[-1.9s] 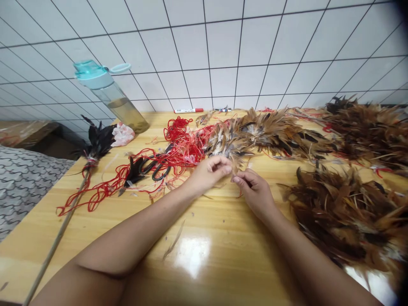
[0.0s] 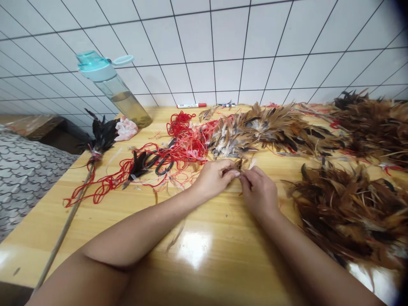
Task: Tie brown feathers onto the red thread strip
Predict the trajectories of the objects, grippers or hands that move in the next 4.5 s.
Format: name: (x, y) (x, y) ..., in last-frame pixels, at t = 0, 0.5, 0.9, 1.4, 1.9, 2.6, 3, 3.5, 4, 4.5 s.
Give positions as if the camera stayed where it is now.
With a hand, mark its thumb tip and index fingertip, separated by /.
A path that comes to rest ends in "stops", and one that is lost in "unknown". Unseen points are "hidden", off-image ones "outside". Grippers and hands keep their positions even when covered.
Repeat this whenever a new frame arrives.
small bunch of brown feathers: (242, 164) (234, 159) (234, 161) (241, 162) (231, 162) (233, 161) (239, 161) (236, 160) stops
left hand: (238, 173)/(236, 177) (237, 163)/(230, 167) (241, 169)/(234, 172) (241, 173)/(235, 175) (239, 164)/(229, 168) (242, 166)/(231, 171) (245, 173)/(237, 173) (244, 175)/(240, 172) (240, 168)/(233, 170) (242, 174)/(234, 173)
right hand: (242, 175)/(238, 181) (245, 169)/(242, 163) (241, 172)/(237, 175) (237, 177)/(235, 183) (236, 177)/(232, 178) (237, 175)/(234, 173) (239, 175)/(241, 185) (238, 175)/(237, 184) (236, 176)/(233, 179) (236, 178)/(234, 180)

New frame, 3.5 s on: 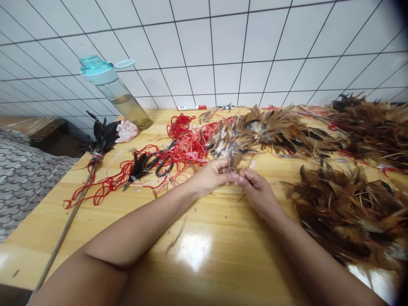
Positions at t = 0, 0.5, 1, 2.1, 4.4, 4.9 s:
small bunch of brown feathers: (235, 162) (233, 158) (233, 161) (252, 154) (256, 156) (246, 160)
left hand: (243, 176)/(239, 174) (239, 170)/(233, 171) (241, 176)/(234, 175) (225, 156)/(227, 154) (237, 163)/(231, 164) (245, 171)/(237, 172)
right hand: (237, 177)/(236, 185) (235, 177)/(233, 181) (235, 179)/(233, 181) (251, 163)/(246, 170) (255, 166)/(247, 172) (242, 172)/(246, 185)

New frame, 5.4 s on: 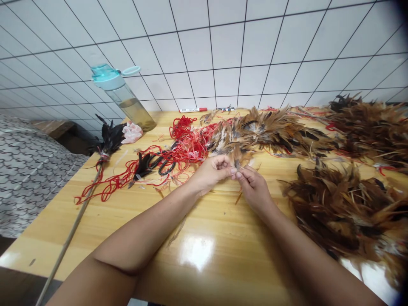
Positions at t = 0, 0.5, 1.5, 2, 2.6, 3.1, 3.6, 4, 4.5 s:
small bunch of brown feathers: (240, 160) (236, 159) (248, 156) (243, 161) (246, 157) (244, 159) (244, 159) (240, 162) (238, 162)
left hand: (243, 171)/(233, 170) (240, 170)/(231, 171) (238, 164)/(232, 166) (241, 168)/(237, 167) (219, 162)/(218, 163) (237, 171)/(231, 169) (241, 167)/(236, 167) (243, 173)/(234, 171) (242, 172)/(237, 169)
right hand: (236, 172)/(233, 182) (235, 173)/(232, 179) (247, 166)/(242, 171) (240, 170)/(242, 180) (245, 167)/(241, 172) (244, 168)/(239, 173) (243, 169)/(242, 179) (238, 174)/(240, 184) (235, 175)/(234, 182)

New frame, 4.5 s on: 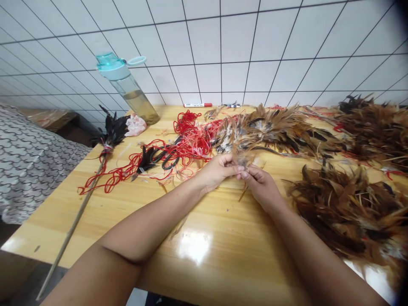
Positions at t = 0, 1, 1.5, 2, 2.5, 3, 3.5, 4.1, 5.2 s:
small bunch of brown feathers: (244, 160) (255, 156) (249, 160) (258, 155) (259, 155) (257, 155) (249, 158) (251, 158) (247, 159)
left hand: (248, 170)/(243, 167) (222, 156)/(223, 159) (248, 167)/(239, 167) (223, 153)/(227, 153) (228, 159)/(231, 156) (234, 158)/(232, 160) (247, 165)/(237, 167) (244, 162)/(235, 164) (246, 165)/(237, 166)
right hand: (240, 172)/(238, 180) (249, 165)/(244, 171) (242, 170)/(240, 177) (251, 163)/(248, 170) (252, 163)/(248, 170) (251, 164)/(247, 170) (245, 168)/(250, 180) (244, 168)/(240, 172) (244, 169)/(240, 174)

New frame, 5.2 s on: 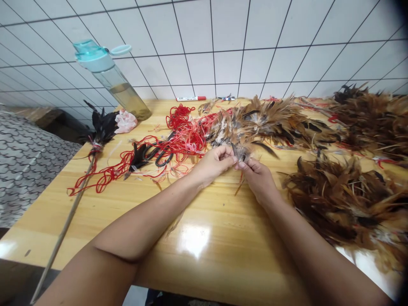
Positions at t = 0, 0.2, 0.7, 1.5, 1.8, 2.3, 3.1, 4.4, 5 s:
small bunch of brown feathers: (242, 152) (246, 151) (243, 153) (242, 155) (241, 156) (241, 154) (253, 146) (246, 151) (250, 150)
left hand: (241, 159)/(232, 160) (241, 157)/(232, 161) (243, 160)/(235, 161) (245, 163)/(236, 165) (243, 165)/(238, 168) (244, 165)/(235, 166) (218, 154)/(220, 156) (242, 157)/(237, 160) (225, 148)/(225, 147)
right hand: (240, 163)/(236, 168) (241, 161)/(237, 167) (240, 162)/(238, 170) (236, 167)/(239, 176) (235, 168)/(237, 177) (234, 167)/(237, 174) (249, 155)/(247, 164) (241, 160)/(239, 166) (243, 159)/(242, 167)

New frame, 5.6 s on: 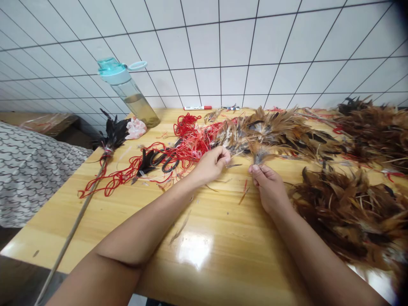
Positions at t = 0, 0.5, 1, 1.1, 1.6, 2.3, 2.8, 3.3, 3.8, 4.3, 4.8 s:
small bunch of brown feathers: (258, 156) (251, 161) (252, 163) (251, 162) (248, 163) (254, 158) (256, 157) (259, 157) (257, 158) (254, 159) (249, 164)
left hand: (228, 159)/(228, 162) (246, 166)/(240, 161) (250, 169)/(242, 165) (250, 169)/(242, 164) (251, 171)/(242, 173) (214, 150)/(216, 149) (220, 155)/(220, 157) (222, 161)/(223, 162) (220, 166)/(220, 162) (240, 164)/(234, 167) (248, 170)/(239, 173)
right hand: (252, 165)/(249, 172) (244, 170)/(244, 176) (241, 174)/(246, 181) (243, 173)/(246, 181) (242, 174)/(246, 184) (248, 167)/(248, 177) (250, 166)/(251, 177) (253, 165)/(252, 175) (252, 166)/(251, 176) (248, 168)/(246, 176) (241, 173)/(243, 183)

